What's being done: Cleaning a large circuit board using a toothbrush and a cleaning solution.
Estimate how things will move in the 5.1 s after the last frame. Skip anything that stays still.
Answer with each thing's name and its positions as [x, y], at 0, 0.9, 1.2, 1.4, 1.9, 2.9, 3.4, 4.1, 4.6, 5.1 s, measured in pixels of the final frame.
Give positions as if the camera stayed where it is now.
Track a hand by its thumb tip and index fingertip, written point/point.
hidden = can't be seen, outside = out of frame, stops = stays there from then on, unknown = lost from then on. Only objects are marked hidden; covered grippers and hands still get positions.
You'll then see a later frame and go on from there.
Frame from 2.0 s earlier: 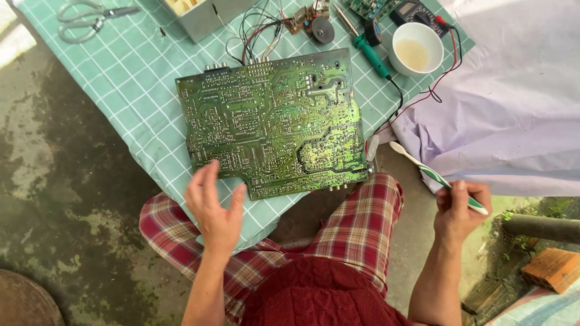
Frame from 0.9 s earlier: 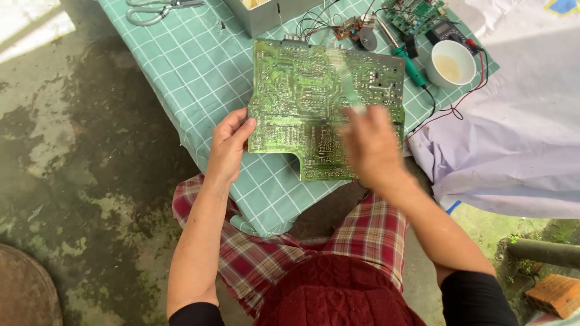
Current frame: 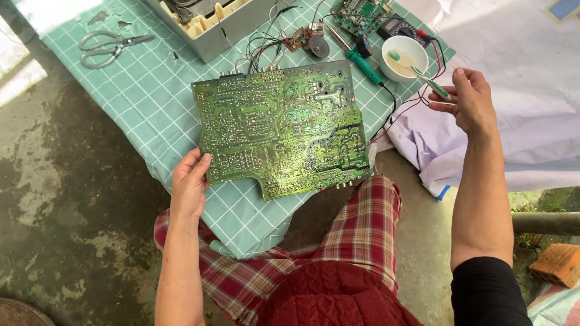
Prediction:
large circuit board: [281, 129] [287, 112] [293, 113] [293, 105] [293, 86] [371, 80] [350, 98] [299, 146] [296, 147] [284, 152]
small brown board with wires: [305, 38] [305, 38] hidden hidden hidden [312, 63] [264, 81] [250, 74] [246, 66] [237, 67]
left hand: [207, 158]/[210, 146] [220, 137]/[220, 126] [227, 125]/[227, 113] [235, 122]/[238, 106] [246, 102]/[257, 91] [302, 72]/[310, 72] [242, 48]/[253, 78] [231, 56]/[233, 86] [235, 56]/[239, 87] [238, 65]/[236, 84]
right hand: [460, 69]/[455, 72] [267, 174]/[267, 145] [255, 152]/[248, 130] [261, 136]/[253, 109] [278, 122]/[283, 85] [382, 55]/[389, 45] [425, 76]/[408, 93] [378, 142]/[368, 152] [365, 140]/[364, 140] [400, 131]/[400, 133]

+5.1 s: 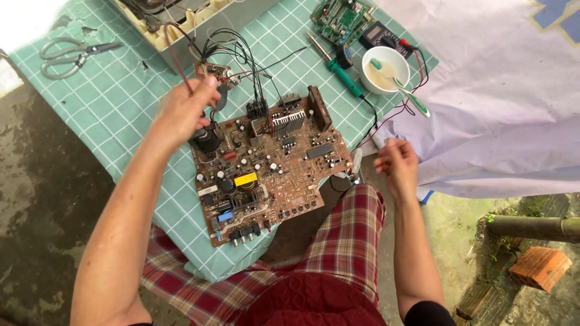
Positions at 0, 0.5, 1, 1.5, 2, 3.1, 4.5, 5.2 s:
green and white toothbrush: [401, 88] [416, 85] [428, 87] [436, 84] [437, 93] [367, 193] [371, 188] [374, 196]
left hand: [215, 80]/[214, 98] [191, 172]/[180, 159] [192, 185]/[186, 174] [194, 186]/[189, 177] stops
right hand: [389, 140]/[390, 140] [421, 84]/[422, 85] [438, 99]/[433, 99] [457, 84]/[452, 88] [459, 97]/[462, 102] [386, 183]/[391, 187] [388, 187]/[391, 188] [391, 194]/[395, 198]

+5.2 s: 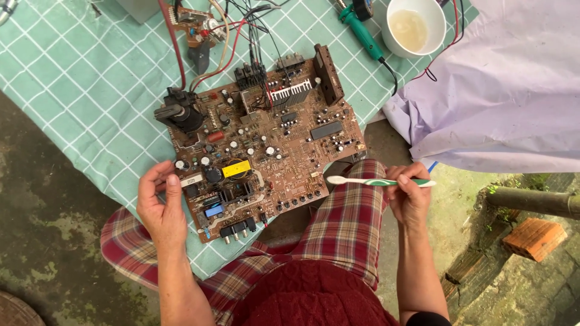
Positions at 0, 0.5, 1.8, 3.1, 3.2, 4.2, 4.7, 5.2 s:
green and white toothbrush: [381, 182] [360, 192] [375, 180] [370, 194] [357, 200] [345, 204] [322, 225] [326, 237]
left hand: [170, 175]/[168, 161] [171, 175]/[168, 161] [173, 175]/[169, 162] [204, 223]/[199, 213] [232, 236]/[218, 225] [269, 223]/[269, 216] [268, 225]/[274, 207] [267, 230]/[277, 204]
right hand: [398, 177]/[402, 180] [381, 188]/[386, 191] [391, 179]/[395, 180] [387, 191]/[392, 191] [373, 199]/[379, 197] [355, 213]/[359, 207] [327, 236]/[336, 241] [330, 246]/[335, 254]

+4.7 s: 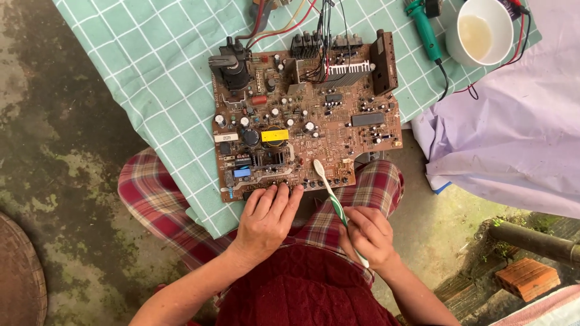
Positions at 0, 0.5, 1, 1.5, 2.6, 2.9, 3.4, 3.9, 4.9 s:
green and white toothbrush: [340, 212] [341, 225] [343, 226] [344, 209] [353, 229] [351, 215] [356, 227] [356, 230] [350, 210]
right hand: [343, 224]/[352, 231] [343, 234]/[347, 243] [343, 232]/[348, 243] [343, 221]/[346, 224] [352, 238]/[355, 245] [349, 227]/[353, 235] [356, 238]/[359, 243] [356, 241]/[359, 245] [352, 224]/[355, 231]

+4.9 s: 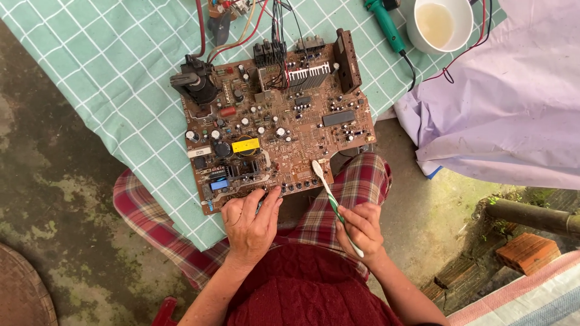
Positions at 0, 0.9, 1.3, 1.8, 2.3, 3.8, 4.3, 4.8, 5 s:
green and white toothbrush: [336, 207] [335, 213] [340, 228] [333, 224] [322, 217] [372, 183] [391, 183] [369, 189] [370, 203]
right hand: [338, 221]/[342, 228] [336, 226]/[338, 229] [340, 238]/[344, 243] [335, 232]/[340, 242] [324, 230]/[331, 237] [380, 191]/[384, 191] [403, 190]/[405, 191] [383, 197]/[385, 200] [384, 207]/[387, 209]

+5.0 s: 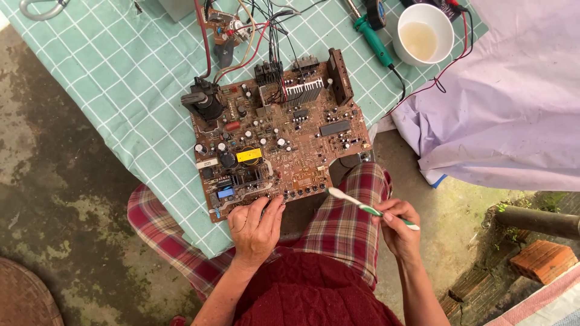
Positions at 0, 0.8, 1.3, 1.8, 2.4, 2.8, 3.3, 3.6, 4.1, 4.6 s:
green and white toothbrush: [372, 211] [444, 62] [464, 58] [472, 58] [476, 73] [490, 93] [359, 185] [388, 186] [362, 201] [364, 201]
right hand: [385, 213]/[388, 216] [458, 60]/[457, 74] [489, 53]/[485, 64] [497, 59]/[489, 63] [484, 82]/[488, 79] [505, 98]/[506, 103] [378, 181]/[378, 184] [406, 184]/[403, 186] [379, 200]/[379, 199] [381, 203]/[380, 199]

